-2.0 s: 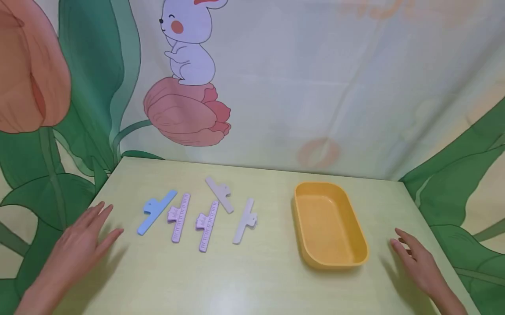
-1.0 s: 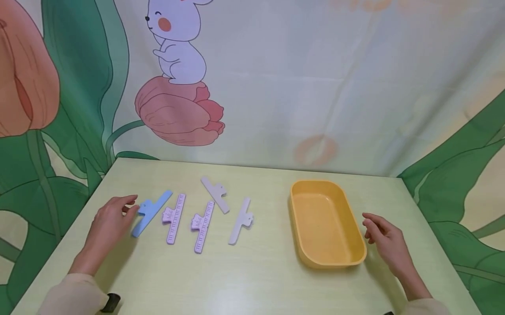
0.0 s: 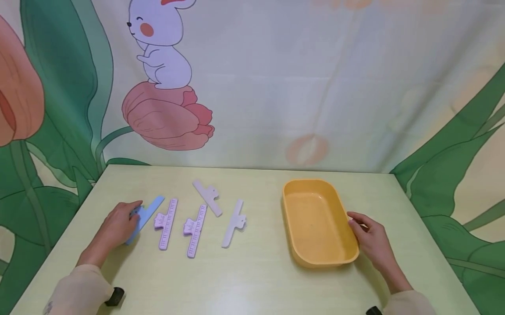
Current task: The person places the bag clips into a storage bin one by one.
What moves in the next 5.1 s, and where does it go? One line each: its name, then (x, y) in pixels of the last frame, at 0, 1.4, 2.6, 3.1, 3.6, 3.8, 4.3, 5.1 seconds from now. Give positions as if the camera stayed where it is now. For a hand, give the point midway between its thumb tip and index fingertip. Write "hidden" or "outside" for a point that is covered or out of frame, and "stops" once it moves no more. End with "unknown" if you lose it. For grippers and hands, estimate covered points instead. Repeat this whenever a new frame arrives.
blue bag clip: (145, 218) (143, 219) (143, 201) (136, 177) (127, 153) (126, 152) (128, 154) (162, 157)
left hand: (147, 203) (145, 208) (149, 191) (141, 169) (133, 146) (132, 144) (133, 145) (167, 148)

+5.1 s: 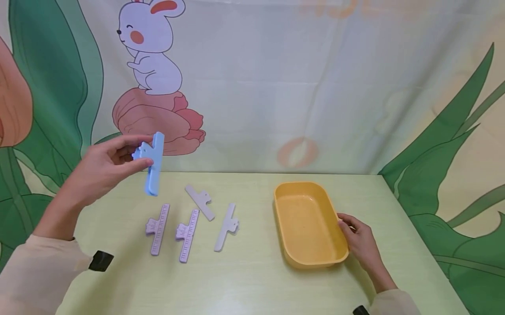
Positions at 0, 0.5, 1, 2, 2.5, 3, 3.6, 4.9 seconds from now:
blue bag clip: (153, 161) (184, 161) (214, 164) (263, 176) (284, 184) (303, 188) (313, 189) (300, 210)
left hand: (158, 152) (186, 152) (213, 155) (257, 167) (276, 174) (293, 178) (302, 179) (293, 198)

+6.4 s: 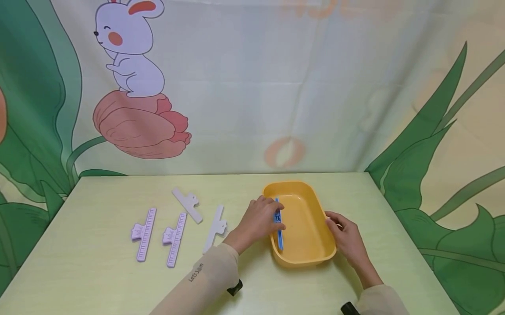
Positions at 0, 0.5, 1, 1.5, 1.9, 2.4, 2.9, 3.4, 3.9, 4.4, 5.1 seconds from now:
left hand: (276, 211) (275, 209) (276, 203) (279, 191) (282, 180) (284, 162) (280, 160) (267, 158) (245, 157) (221, 156) (190, 160)

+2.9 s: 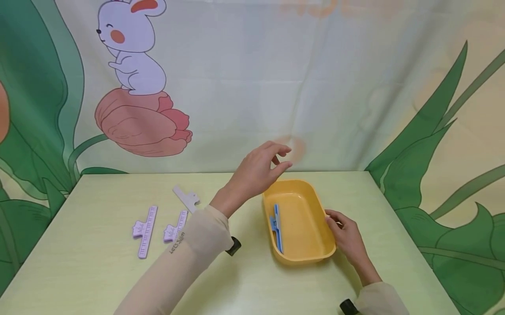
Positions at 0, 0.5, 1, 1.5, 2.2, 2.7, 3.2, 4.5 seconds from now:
left hand: (281, 158) (268, 157) (246, 155) (222, 154) (191, 158) (169, 164) (148, 170) (130, 183)

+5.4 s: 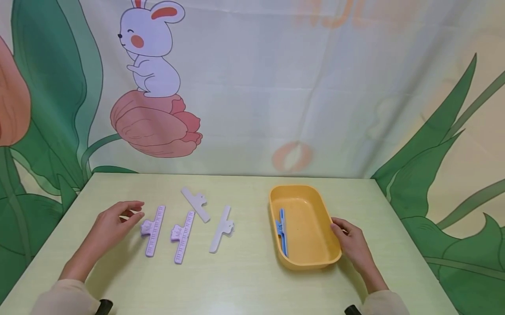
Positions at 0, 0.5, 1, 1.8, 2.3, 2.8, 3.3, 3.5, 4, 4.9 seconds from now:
purple lettered bag clip: (154, 230) (154, 230) (154, 230) (154, 229) (154, 229) (153, 229) (153, 222) (153, 219) (150, 211) (138, 188)
left hand: (151, 203) (153, 211) (155, 216) (156, 218) (156, 218) (155, 217) (156, 211) (157, 207) (156, 200) (142, 181)

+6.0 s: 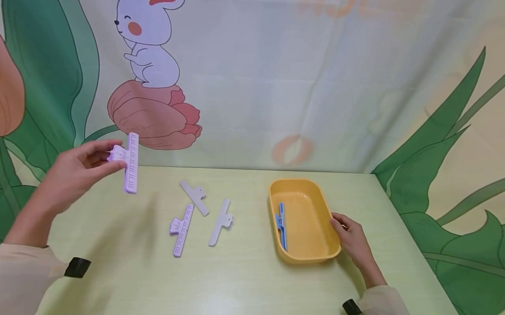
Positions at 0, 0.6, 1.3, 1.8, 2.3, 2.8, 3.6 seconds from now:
purple lettered bag clip: (130, 161) (127, 161) (142, 165) (154, 165) (164, 166) (178, 166) (209, 168)
left hand: (132, 155) (130, 155) (142, 158) (154, 157) (163, 159) (177, 158) (206, 161)

